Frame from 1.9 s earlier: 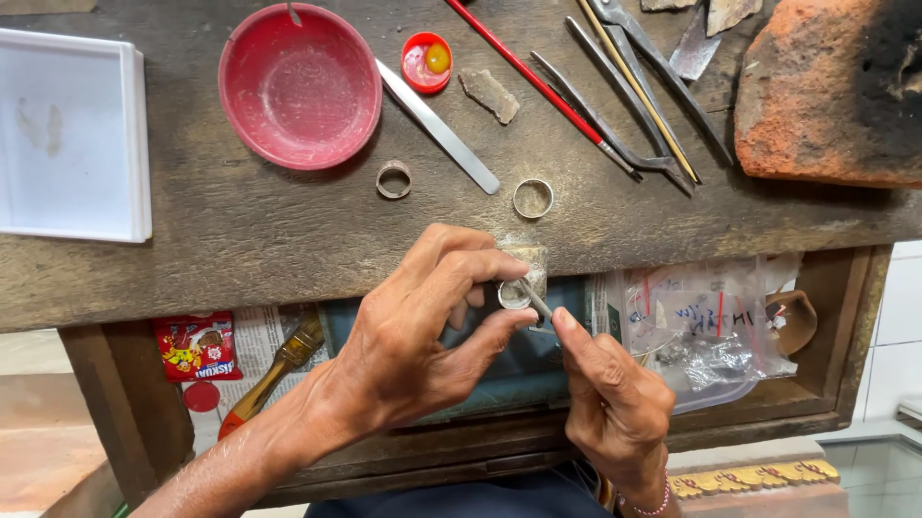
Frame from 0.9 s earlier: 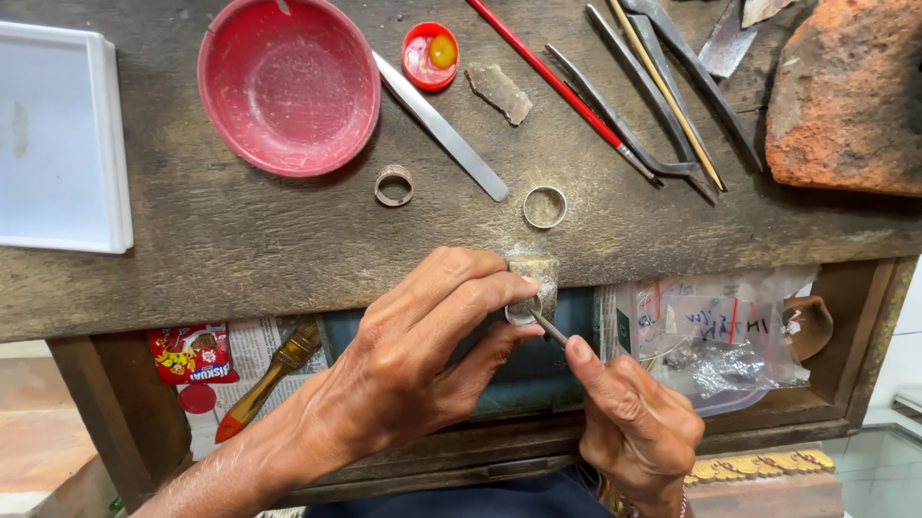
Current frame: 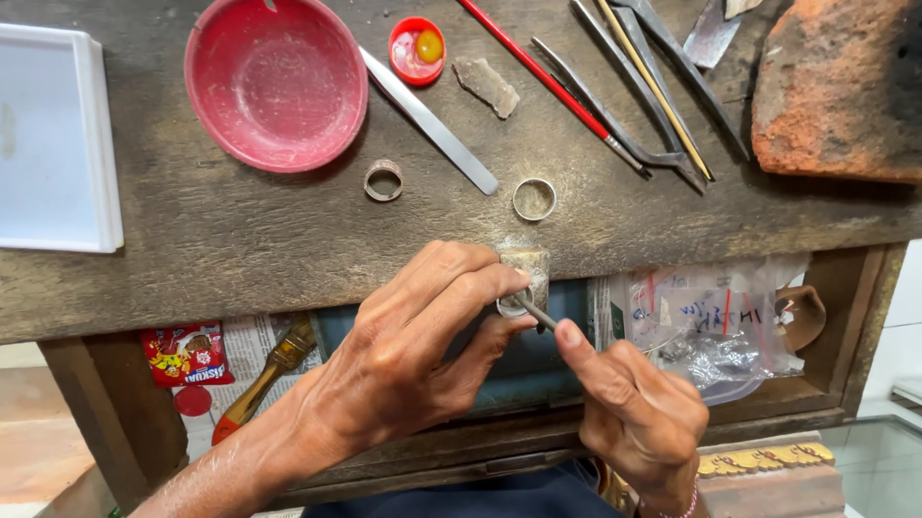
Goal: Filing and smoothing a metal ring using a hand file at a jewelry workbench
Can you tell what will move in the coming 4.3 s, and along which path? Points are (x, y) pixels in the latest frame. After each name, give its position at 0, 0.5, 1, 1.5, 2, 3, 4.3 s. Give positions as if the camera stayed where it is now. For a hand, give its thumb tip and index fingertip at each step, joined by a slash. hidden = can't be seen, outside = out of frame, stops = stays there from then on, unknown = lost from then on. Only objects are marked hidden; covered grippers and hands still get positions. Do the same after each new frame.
right hand: (593, 355)/(567, 329) (594, 359)/(572, 334) (590, 362)/(569, 334) (611, 353)/(572, 326) (600, 367)/(578, 339) (620, 345)/(572, 327) (619, 337)/(566, 315)

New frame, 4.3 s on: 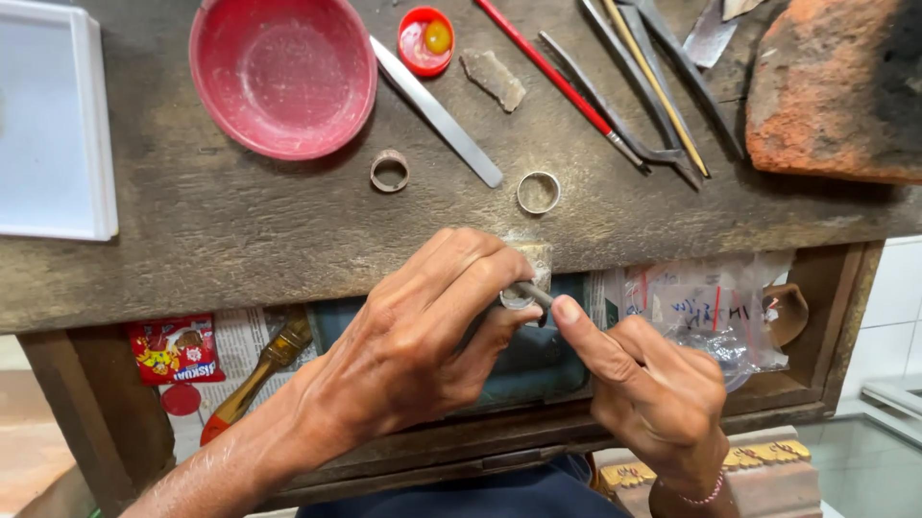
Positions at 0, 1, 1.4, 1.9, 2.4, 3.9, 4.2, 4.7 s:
red-handled metal hand file: (540, 296) (543, 297) (540, 293) (553, 310) (541, 298) (538, 291) (540, 291) (576, 299)
right hand: (617, 329)/(567, 307) (625, 332)/(571, 310) (618, 324)/(569, 302) (631, 342)/(585, 325) (617, 332)/(568, 311) (603, 319)/(565, 299) (604, 321)/(568, 296) (627, 336)/(615, 314)

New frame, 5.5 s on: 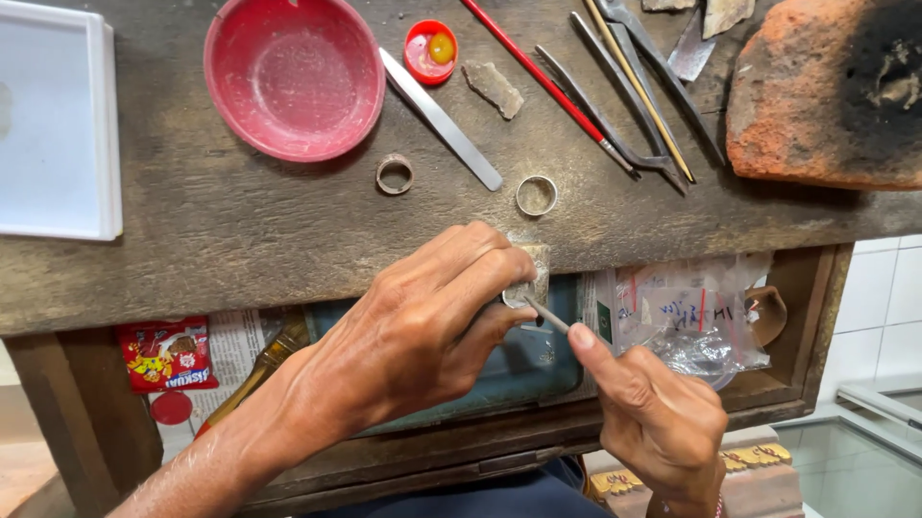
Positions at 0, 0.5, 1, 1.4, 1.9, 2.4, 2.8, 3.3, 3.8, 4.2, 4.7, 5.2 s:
patterned silver ring: (517, 295) (521, 298) (520, 293) (519, 291) (520, 292) (521, 291) (518, 293) (515, 313) (508, 370) (501, 367) stops
red-handled metal hand file: (552, 318) (548, 306) (536, 297) (549, 314) (542, 302) (543, 295) (544, 295) (596, 314) (562, 358) (558, 366) (551, 368) (548, 366)
left hand: (533, 307)/(529, 282) (531, 310)/(529, 285) (522, 297)/(530, 280) (528, 301)/(529, 280) (535, 304)/(529, 284) (526, 303)/(530, 281) (529, 305)/(529, 281) (532, 340)/(528, 298) (500, 410)/(499, 361) (492, 434)/(516, 357) (487, 429)/(509, 353) (488, 417)/(510, 346)
right hand: (607, 358)/(582, 334) (609, 351)/(579, 323) (602, 329)/(559, 307) (610, 352)/(579, 330) (607, 343)/(571, 319) (615, 329)/(575, 309) (612, 323)/(576, 305) (590, 348)/(606, 305) (536, 370)/(545, 355) (521, 382)/(536, 375) stops

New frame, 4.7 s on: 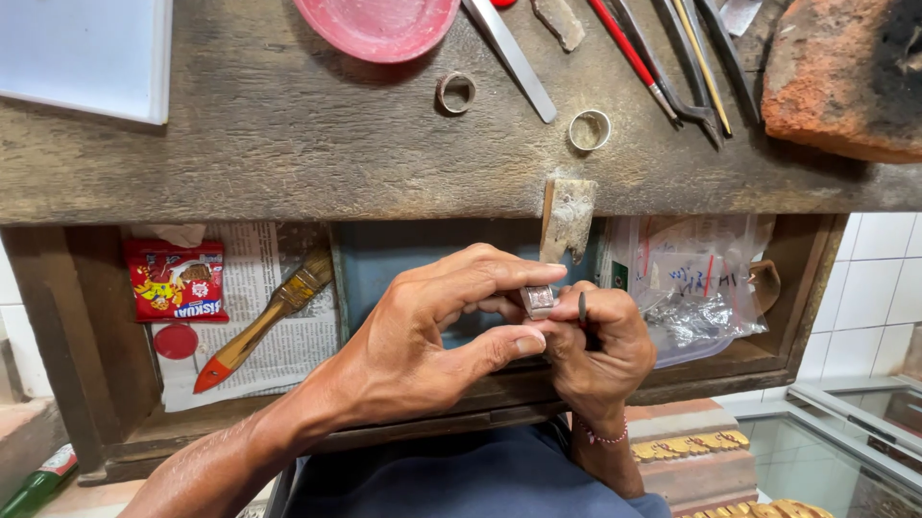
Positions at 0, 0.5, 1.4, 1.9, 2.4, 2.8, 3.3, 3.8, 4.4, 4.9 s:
patterned silver ring: (537, 301) (539, 299) (536, 291) (536, 288) (527, 289) (512, 282) (503, 275) (498, 258) (507, 252) (507, 254)
red-handled metal hand file: (582, 308) (577, 309) (570, 305) (566, 303) (537, 308) (584, 302) (631, 96) (610, 118) (655, 136) (662, 148)
shiny silver band ring: (588, 131) (588, 131) (588, 131) (588, 131) (588, 131) (588, 131) (588, 131) (591, 156) (618, 169) (623, 173)
left hand: (540, 344)/(563, 274) (539, 334)/(562, 270) (537, 323)/(555, 259) (536, 320)/(553, 257) (534, 312)/(553, 266) (526, 307)/(542, 263) (517, 295)/(528, 254) (512, 280)/(523, 239) stops
right hand: (546, 322)/(562, 319) (546, 320)/(561, 319) (547, 320)/(559, 308) (545, 318)/(553, 306) (536, 314)/(539, 306) (575, 307)/(565, 283) (596, 150)/(632, 121) (612, 141)/(607, 133) (647, 155)/(642, 147) (647, 160)/(643, 152)

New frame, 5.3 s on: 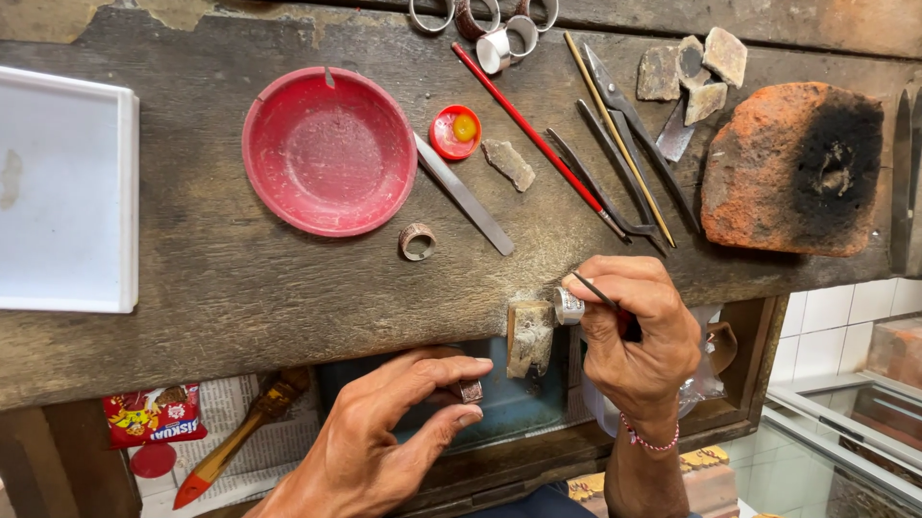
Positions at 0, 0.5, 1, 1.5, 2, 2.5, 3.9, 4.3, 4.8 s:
patterned silver ring: (468, 390) (465, 396) (465, 404) (464, 400) (462, 399) (465, 401) (460, 404) stops
red-handled metal hand file: (596, 292) (598, 248) (586, 245) (593, 243) (596, 234) (596, 234) (586, 242) stops
shiny silver band ring: (568, 305) (578, 262) (562, 264) stops
left hand: (477, 413)/(488, 368) (470, 421)/(485, 371) (473, 430)/(486, 378) (471, 426)/(485, 377) (468, 426)/(482, 375) (468, 427)/(484, 374) (468, 433)/(479, 380) stops
right hand: (588, 294)/(585, 287) (602, 254)/(600, 251) (589, 261)/(593, 245) (592, 264)/(593, 243) (596, 267)/(593, 244) (596, 267)/(593, 244) (590, 270)/(591, 251) stops

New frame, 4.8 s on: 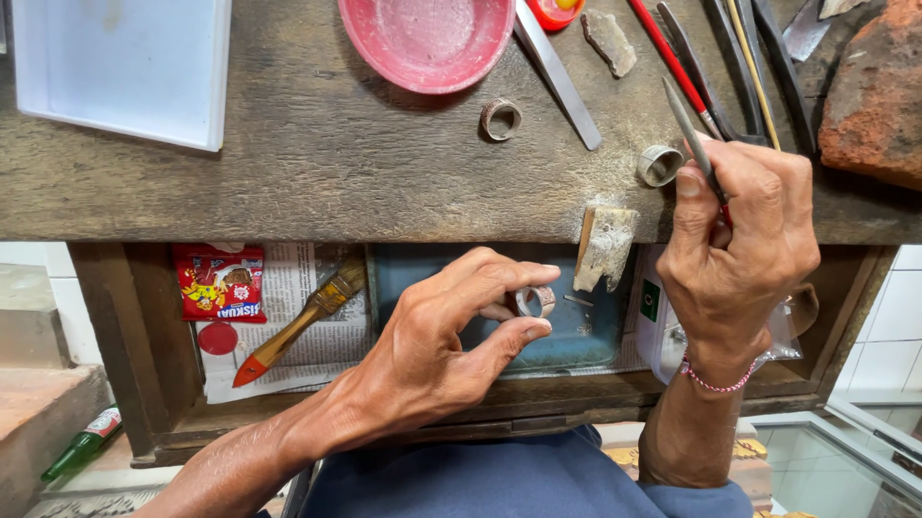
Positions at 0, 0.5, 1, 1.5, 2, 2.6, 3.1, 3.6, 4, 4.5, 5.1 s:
patterned silver ring: (533, 302) (534, 300) (529, 317) (537, 316) (547, 319) (572, 310) (578, 305) (578, 301) (564, 305) stops
red-handled metal hand file: (691, 137) (687, 138) (684, 140) (682, 141) (682, 143) (677, 144) stops
left hand: (544, 325)/(556, 277) (542, 323)/(559, 272) (532, 324)/(531, 319) (555, 345)/(540, 321) (549, 342)/(552, 321) (573, 337)/(574, 311) (575, 325)/(576, 307) (578, 327)/(570, 304) (576, 335)/(559, 318) stops

